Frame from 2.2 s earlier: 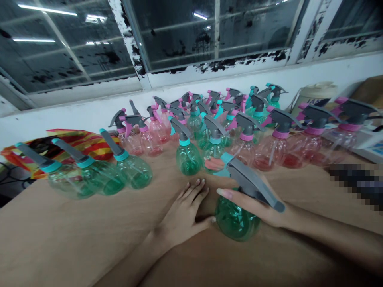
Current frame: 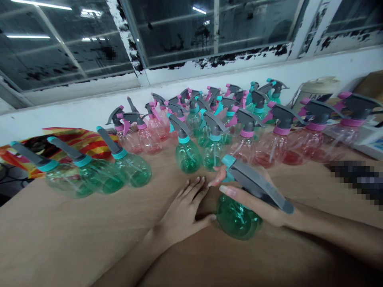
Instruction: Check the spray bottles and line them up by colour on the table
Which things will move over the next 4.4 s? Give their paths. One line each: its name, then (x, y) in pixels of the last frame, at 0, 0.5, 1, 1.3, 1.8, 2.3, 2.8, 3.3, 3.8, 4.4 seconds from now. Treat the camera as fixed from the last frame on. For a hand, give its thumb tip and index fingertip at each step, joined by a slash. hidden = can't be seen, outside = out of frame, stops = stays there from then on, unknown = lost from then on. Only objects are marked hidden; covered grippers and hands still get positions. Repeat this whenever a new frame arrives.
green spray bottle with grey trigger head: (241, 203) (242, 208) (243, 208) (243, 208) (171, 164) (159, 162) (158, 159) stops
green spray bottle with grey trigger head: (187, 150) (187, 150) (187, 150) (187, 150) (187, 150) (187, 150) (187, 150) (189, 150) (193, 162) (200, 195)
left hand: (215, 219)/(210, 185) (214, 216)/(211, 185) (215, 218)/(211, 188) (216, 218)/(210, 188) (218, 218)/(210, 192) (211, 237)/(206, 205) (207, 244)/(203, 210) (206, 241)/(203, 208) (180, 205)/(180, 198) (202, 225)/(188, 190)
right hand: (222, 189)/(221, 188) (221, 202)/(212, 186) unknown

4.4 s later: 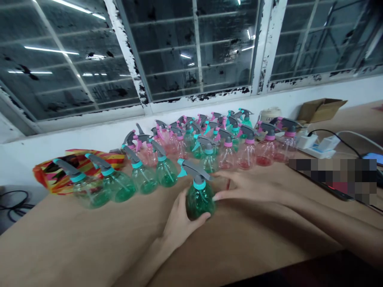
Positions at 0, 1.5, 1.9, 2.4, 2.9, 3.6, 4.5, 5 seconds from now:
green spray bottle with grey trigger head: (200, 195) (213, 196) (234, 204) (235, 197) (231, 198) stops
left hand: (204, 212)/(191, 187) (220, 215)/(208, 186) (244, 231)/(225, 188) (209, 208)/(201, 187) stops
right hand: (215, 196)/(208, 177) (224, 201)/(205, 166) (218, 184)/(211, 175) (218, 179)/(209, 174) (214, 179)/(210, 182) (215, 183)/(202, 170) (213, 180)/(213, 181) (213, 181)/(204, 170)

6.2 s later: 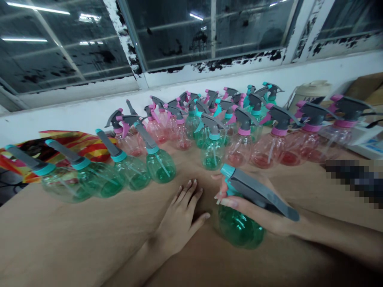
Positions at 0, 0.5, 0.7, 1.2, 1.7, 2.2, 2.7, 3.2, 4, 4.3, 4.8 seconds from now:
right hand: (221, 202)/(224, 201) (223, 192)/(212, 172) (222, 192)/(212, 172) (221, 200)/(207, 177) (220, 197)/(223, 201) (222, 202)/(210, 173) (222, 200)/(210, 169) (222, 198)/(208, 181) (230, 211)/(210, 185) (221, 214)/(222, 195) (235, 211)/(236, 189)

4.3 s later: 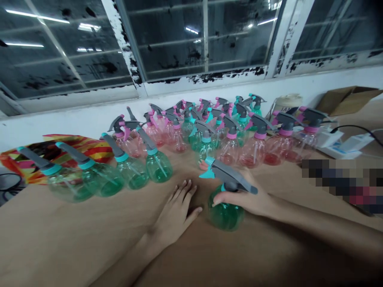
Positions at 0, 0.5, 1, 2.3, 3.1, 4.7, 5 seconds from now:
green spray bottle with grey trigger head: (228, 199) (227, 199) (184, 160) (182, 155) stops
green spray bottle with grey trigger head: (206, 148) (206, 148) (206, 148) (206, 150) (227, 191) hidden (231, 181)
right hand: (209, 199)/(211, 186) (221, 198)/(223, 182) (174, 151)/(182, 148) (206, 147)/(213, 140) (231, 205)/(235, 171) unknown

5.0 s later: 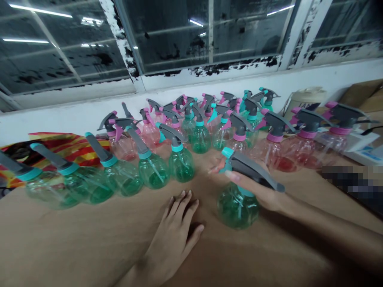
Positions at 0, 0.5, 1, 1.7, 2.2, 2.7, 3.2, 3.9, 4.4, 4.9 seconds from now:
green spray bottle with grey trigger head: (239, 196) (242, 222) (239, 217) (239, 218) (241, 221) (239, 217) stops
right hand: (226, 175)/(217, 173) (226, 204)/(221, 206) (223, 199)/(214, 169) (221, 196)/(212, 193) (223, 196)/(223, 202) (222, 199)/(214, 181) (222, 199)/(213, 189) (219, 199)/(228, 205) (222, 199)/(214, 184) (222, 198)/(221, 201)

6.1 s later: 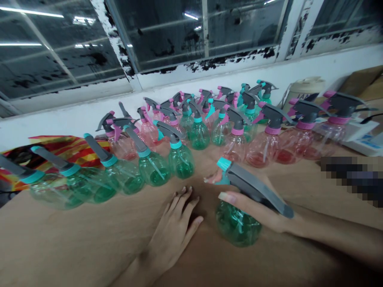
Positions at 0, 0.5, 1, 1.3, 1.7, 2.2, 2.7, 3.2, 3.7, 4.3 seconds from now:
green spray bottle with grey trigger head: (240, 210) (238, 206) (238, 205) (239, 208) (242, 212) (235, 207) (235, 204) (214, 159) (207, 150) (207, 149)
right hand: (218, 198)/(217, 190) (221, 188)/(219, 193) (219, 189)/(210, 179) (219, 191)/(216, 190) (220, 198)/(223, 199) (220, 221)/(221, 193) (240, 222)/(244, 191) (214, 164)/(220, 150) (207, 154)/(213, 141) (228, 146)/(240, 132)

